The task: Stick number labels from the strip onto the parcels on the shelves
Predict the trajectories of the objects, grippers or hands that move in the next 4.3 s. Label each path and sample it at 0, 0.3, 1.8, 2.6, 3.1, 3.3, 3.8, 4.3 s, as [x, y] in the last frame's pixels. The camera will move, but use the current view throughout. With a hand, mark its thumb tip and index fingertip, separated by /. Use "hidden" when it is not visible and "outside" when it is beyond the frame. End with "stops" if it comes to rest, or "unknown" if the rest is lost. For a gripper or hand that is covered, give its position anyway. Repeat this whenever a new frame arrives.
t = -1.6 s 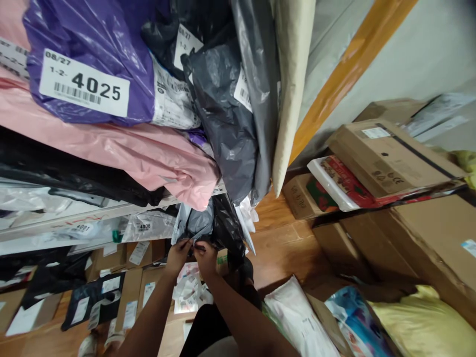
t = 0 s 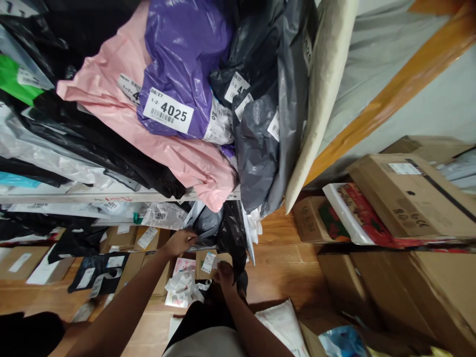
white number label: [215, 273] [202, 229] [209, 219] [194, 219] [181, 237] [178, 239] [181, 236] [182, 236]
left hand: [194, 235]/[198, 238] [196, 231]/[200, 226] unknown
right hand: [216, 262]/[214, 267] [205, 230]/[195, 229] [210, 222]/[204, 215] [196, 222]/[195, 218] [178, 238]/[184, 228] [178, 241]/[183, 231] [189, 234]/[188, 235] [191, 234]/[188, 236]

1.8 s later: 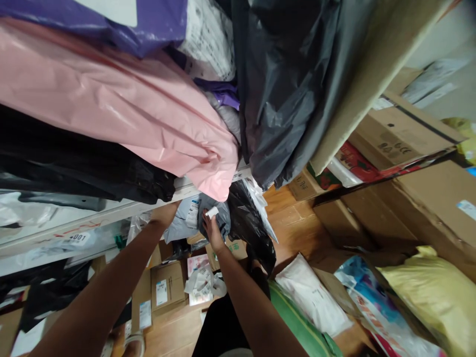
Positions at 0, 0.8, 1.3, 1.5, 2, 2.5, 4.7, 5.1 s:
white number label: [212, 212] [194, 219] [187, 245] [184, 250] [188, 246] [188, 245] hidden hidden
long black plastic parcel: [249, 226] [249, 226] [249, 226] [249, 226] [249, 226] [249, 226] [236, 211] [238, 211]
right hand: [214, 215]/[204, 210] [199, 221]/[196, 217] [184, 248]/[187, 233] [185, 252]/[188, 238] [196, 240]/[195, 241] [198, 238]/[195, 241] [231, 225]/[231, 219] [236, 229]/[235, 216]

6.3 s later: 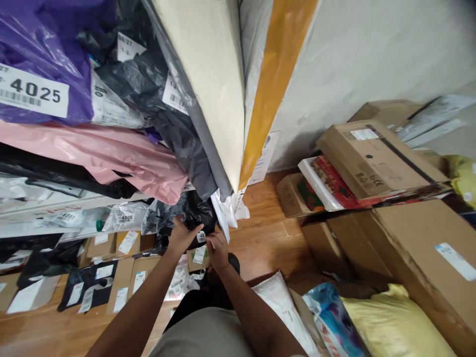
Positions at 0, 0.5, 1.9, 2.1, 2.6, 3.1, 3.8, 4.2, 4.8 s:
left hand: [199, 226]/[186, 217] [203, 234]/[201, 231] [204, 231]/[202, 226] unknown
right hand: [208, 239]/[203, 240] [204, 237]/[206, 233] [206, 236]/[201, 239] [206, 237]/[201, 240] [208, 233]/[210, 224] [202, 252]/[200, 248] [203, 250]/[199, 250] [201, 251]/[196, 252] [203, 242]/[201, 245]

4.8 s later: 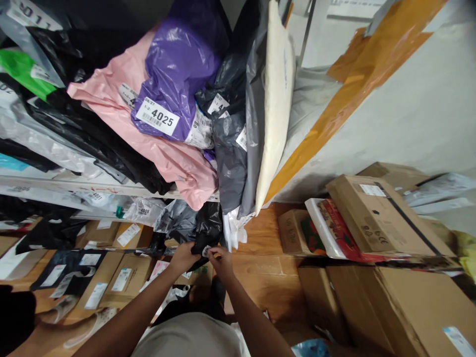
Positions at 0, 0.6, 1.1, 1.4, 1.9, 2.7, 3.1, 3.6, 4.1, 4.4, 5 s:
white number label: [207, 252] [208, 250] [207, 250] [206, 251] [211, 247] hidden hidden [215, 242] hidden hidden hidden
left hand: [197, 255]/[199, 253] [198, 253]/[200, 252] [199, 253]/[199, 249] [196, 255]/[197, 251] [204, 263]/[197, 253] [214, 251]/[216, 250] [211, 248]/[212, 250] [214, 247]/[211, 249] [215, 248]/[210, 252] [215, 248]/[210, 251] [208, 240]/[205, 241]
right hand: [208, 252]/[205, 254] [206, 254]/[203, 256] [209, 255]/[207, 252] [207, 251]/[209, 251] [210, 245]/[211, 253] [216, 242]/[221, 243] [214, 240]/[217, 240] [216, 244]/[216, 242] [215, 247]/[213, 251] [215, 246]/[213, 251] [215, 241]/[211, 236]

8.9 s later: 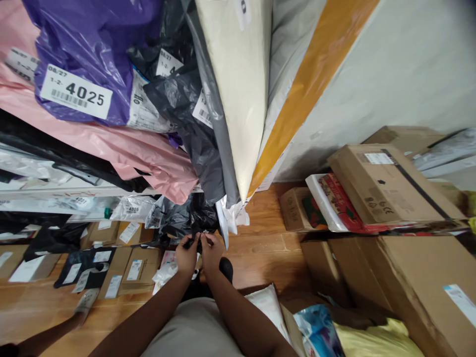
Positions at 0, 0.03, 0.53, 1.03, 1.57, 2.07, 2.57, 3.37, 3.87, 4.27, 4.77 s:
right hand: [203, 234]/[200, 234] [203, 234]/[200, 235] [204, 233]/[203, 237] [205, 233]/[204, 238] [205, 233]/[204, 236] [208, 233]/[205, 237] [204, 233]/[202, 233] [211, 237]/[208, 238] [209, 245]/[209, 230] [208, 235]/[203, 232] [206, 235]/[200, 234]

